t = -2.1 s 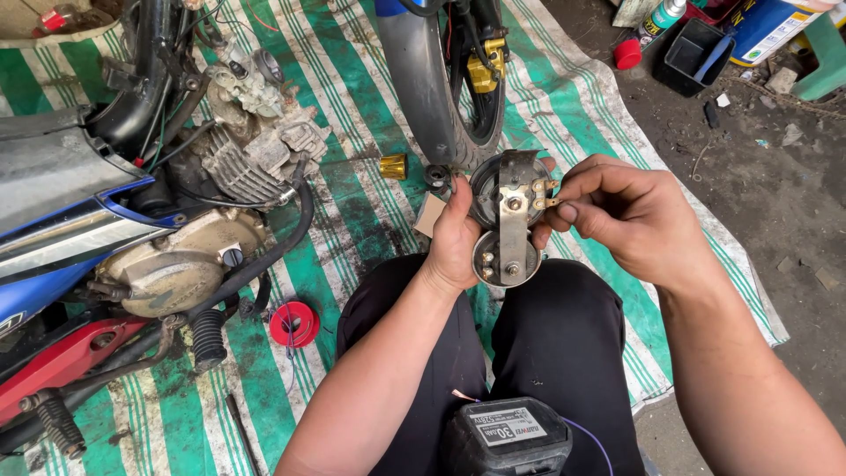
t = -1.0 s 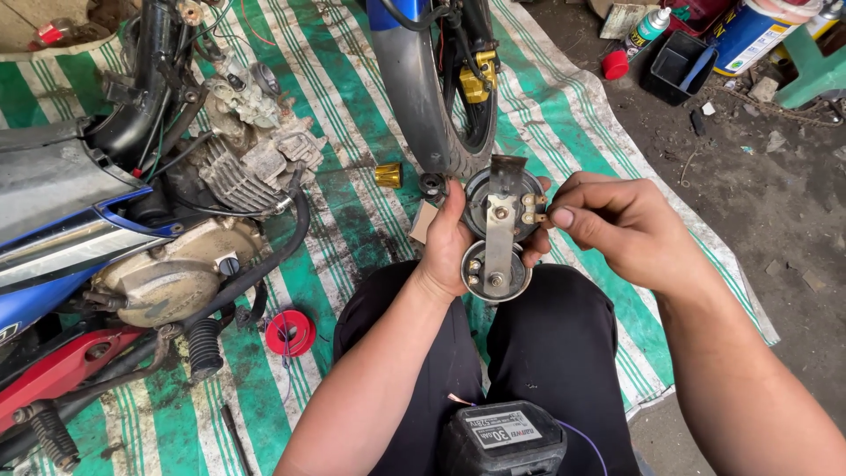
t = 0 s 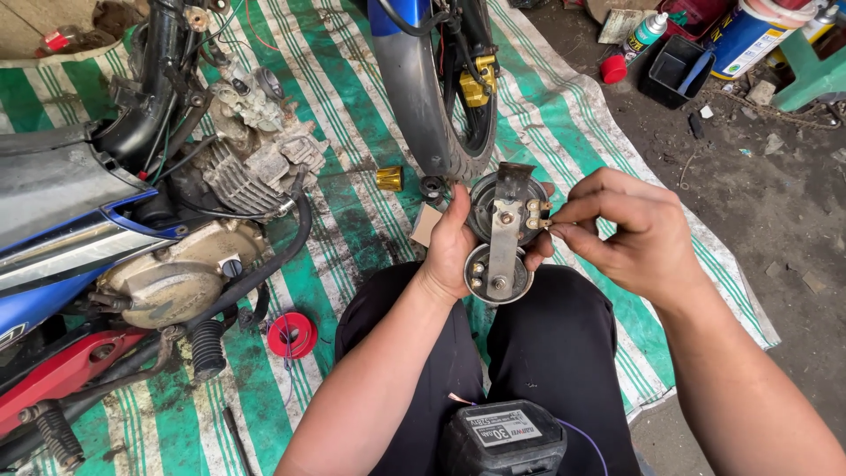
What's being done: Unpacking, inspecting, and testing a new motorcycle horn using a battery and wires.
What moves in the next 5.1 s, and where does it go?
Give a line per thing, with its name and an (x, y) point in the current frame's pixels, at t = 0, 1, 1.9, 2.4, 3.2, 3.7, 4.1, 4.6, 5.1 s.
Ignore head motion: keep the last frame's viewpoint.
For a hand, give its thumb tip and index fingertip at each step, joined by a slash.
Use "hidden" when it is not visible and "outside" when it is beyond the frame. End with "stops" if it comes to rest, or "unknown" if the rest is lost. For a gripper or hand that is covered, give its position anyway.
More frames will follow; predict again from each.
double-disc motorcycle horn with metal bracket: (505, 231) (503, 231) (490, 222) (491, 222) (515, 232) (514, 230) (519, 235) (518, 226) (477, 211)
left hand: (453, 183)/(538, 189) (442, 176)/(541, 195) (437, 175)/(528, 182) (441, 176)/(526, 181) (495, 204)/(537, 230) (486, 197)/(535, 212) (494, 201)/(536, 221) (490, 185)/(537, 229) (425, 172)/(508, 206)
right hand: (562, 230)/(564, 226) (548, 235)/(549, 230) (618, 194)/(620, 200) (628, 188)/(620, 144) (569, 202)/(570, 208) (621, 196)/(613, 187) (575, 220)/(571, 211) (564, 199)/(567, 202) (663, 164)/(651, 158)

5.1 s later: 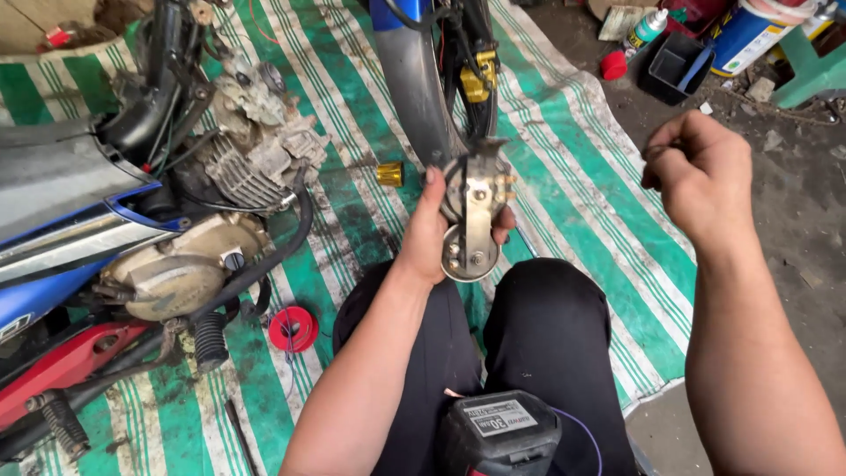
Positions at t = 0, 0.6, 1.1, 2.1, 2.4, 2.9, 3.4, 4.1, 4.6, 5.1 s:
double-disc motorcycle horn with metal bracket: (476, 209) (498, 234) (496, 228) (491, 224) (486, 233) (488, 238) (489, 238) (503, 233) (510, 233) (499, 229)
left hand: (425, 171)/(505, 204) (444, 183)/(523, 210) (442, 182)/(521, 215) (440, 192)/(516, 212) (422, 186)/(519, 201) (426, 186)/(522, 205) (431, 191)/(523, 205) (453, 189)/(531, 211) (463, 186)/(532, 222) (449, 186)/(523, 205)
right hand: (656, 163)/(644, 158) (551, 213)/(547, 215) (560, 197)/(550, 188) (555, 200)/(550, 193) (550, 214)/(539, 200) (537, 219)/(535, 212) (540, 215)/(534, 193) (546, 193)/(559, 207) (560, 191)/(565, 207) (560, 202)/(552, 198)

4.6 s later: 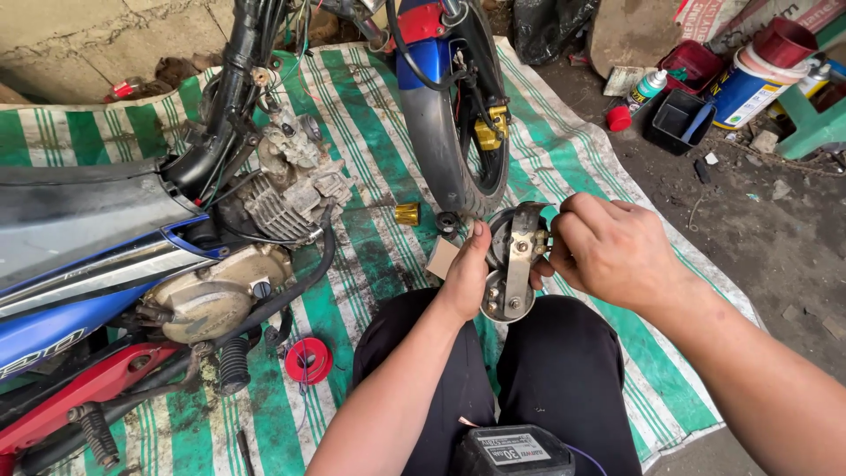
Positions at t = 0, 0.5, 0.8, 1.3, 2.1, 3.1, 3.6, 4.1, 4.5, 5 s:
double-disc motorcycle horn with metal bracket: (518, 259) (508, 255) (503, 249) (504, 251) (486, 233) (527, 243) (550, 300) (558, 315) (620, 257) (569, 141)
black battery pack with red latch and wires: (513, 454) (513, 454) (513, 454) (513, 454) (513, 454) (513, 454) (513, 454) (521, 470) (505, 411) (489, 238)
left hand: (475, 215)/(539, 250) (462, 214)/(530, 234) (459, 212)/(527, 226) (457, 214)/(529, 227) (424, 202)/(507, 213) (478, 215)/(544, 217) (526, 281)/(524, 252) outside/(522, 470) (482, 450)/(496, 361) (469, 270)/(471, 177)
right hand: (564, 221)/(570, 235) (565, 231)/(557, 227) (586, 219)/(589, 223) (552, 237)/(547, 229) outside (585, 283)/(537, 267) (603, 290)/(529, 305) (606, 305)/(542, 303) (642, 281)/(592, 241) (623, 180)/(583, 112)

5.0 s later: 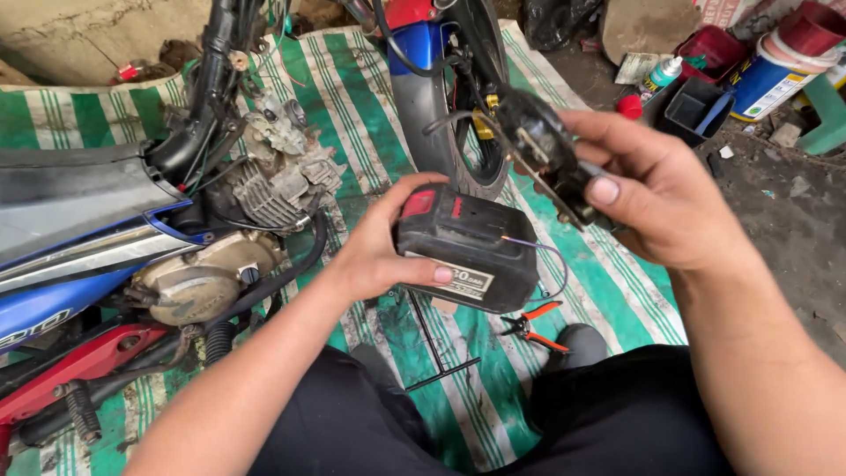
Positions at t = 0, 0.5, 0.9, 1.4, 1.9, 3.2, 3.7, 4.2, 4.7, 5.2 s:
double-disc motorcycle horn with metal bracket: (542, 152) (514, 276) (509, 269) (601, 258) (549, 169) (558, 163) (585, 158) (578, 138) (556, 179) (528, 176)
black battery pack with red latch and wires: (465, 247) (490, 244) (464, 242) (461, 226) (471, 240) (472, 249) (478, 253) (469, 266) (486, 320) (471, 336)
left hand: (440, 281)/(446, 185) (463, 279)/(471, 206) (472, 270)/(455, 198) (454, 258)/(428, 178) (448, 262)/(436, 181) (450, 272)/(440, 184) (456, 277)/(448, 189) (467, 272)/(451, 224) (489, 327)/(472, 301) (478, 358)/(465, 337)
right hand: (595, 195)/(559, 121) (563, 176)/(541, 162) (599, 259)/(514, 279) (603, 318)/(564, 275) (561, 222)/(567, 158) (568, 214)/(580, 152) (597, 203)/(558, 137) (597, 142)/(567, 140) (582, 183)/(562, 190) (552, 178)/(529, 186)

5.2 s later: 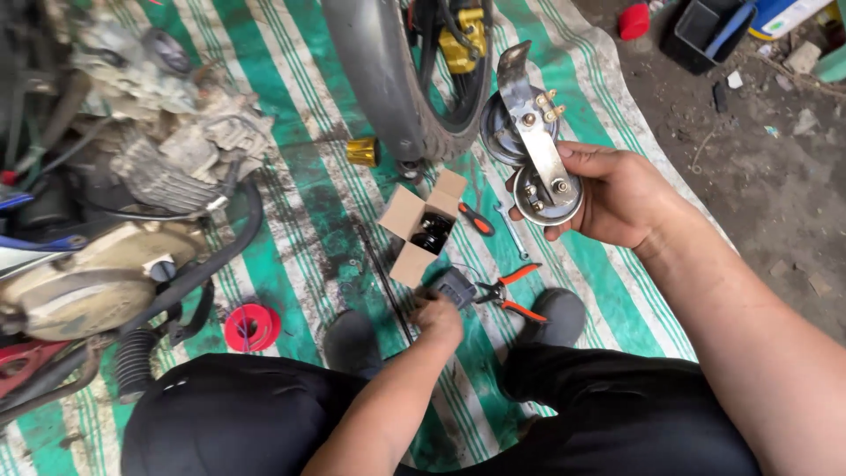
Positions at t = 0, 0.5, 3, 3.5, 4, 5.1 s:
double-disc motorcycle horn with metal bracket: (533, 143) (455, 158) outside (201, 473) (202, 473) (358, 108)
black T-handle socket wrench: hidden hidden outside outside outside (393, 266)
left hand: (455, 323)/(440, 301) (381, 192)/(393, 187) outside/(163, 465) outside outside (417, 128)/(413, 94)
right hand: (568, 148)/(533, 157) (474, 186)/(434, 188) unknown

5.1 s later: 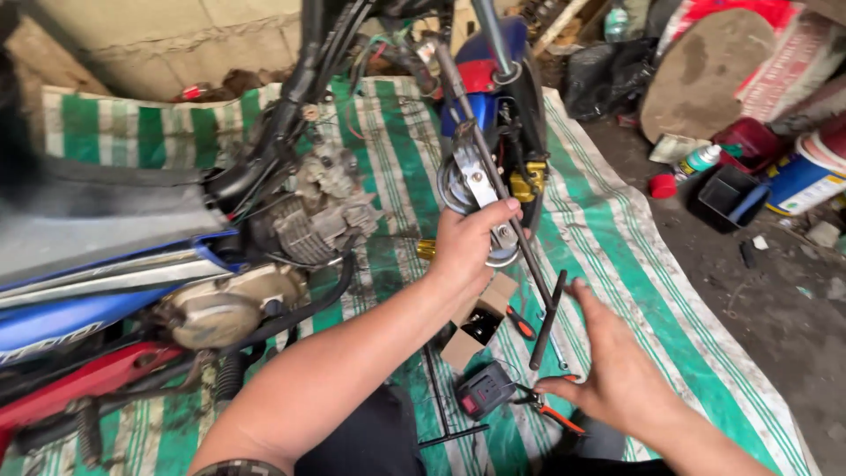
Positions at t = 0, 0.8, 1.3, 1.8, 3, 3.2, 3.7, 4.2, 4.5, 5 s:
double-disc motorcycle horn with metal bracket: (478, 196) (431, 188) (445, 191) (444, 192) (443, 207) (446, 206) (440, 205) (424, 194) stops
black T-handle socket wrench: (518, 235) (621, 273) (611, 250) (608, 250) (576, 297) stops
black T-handle socket wrench: (436, 394) (436, 394) (436, 394) (436, 394) (436, 394) (436, 394) (417, 326) (430, 334) (437, 328) (546, 215)
left hand: (509, 209)/(507, 193) (411, 162)/(442, 164) (437, 179)/(444, 154) (440, 181)/(448, 155) (440, 192)/(451, 191) (443, 189)/(453, 185) (431, 183)/(449, 182) (413, 176)/(431, 168) (399, 158)/(426, 157) (393, 158)/(430, 167)
right hand: (542, 394)/(579, 280) (766, 350)/(745, 315) (763, 309)/(736, 292) (753, 305)/(726, 289) (655, 361)/(640, 349) (635, 349)/(627, 348) (438, 425)/(439, 425) (441, 432)/(435, 425) (450, 377)/(445, 366) (683, 236)/(658, 230)

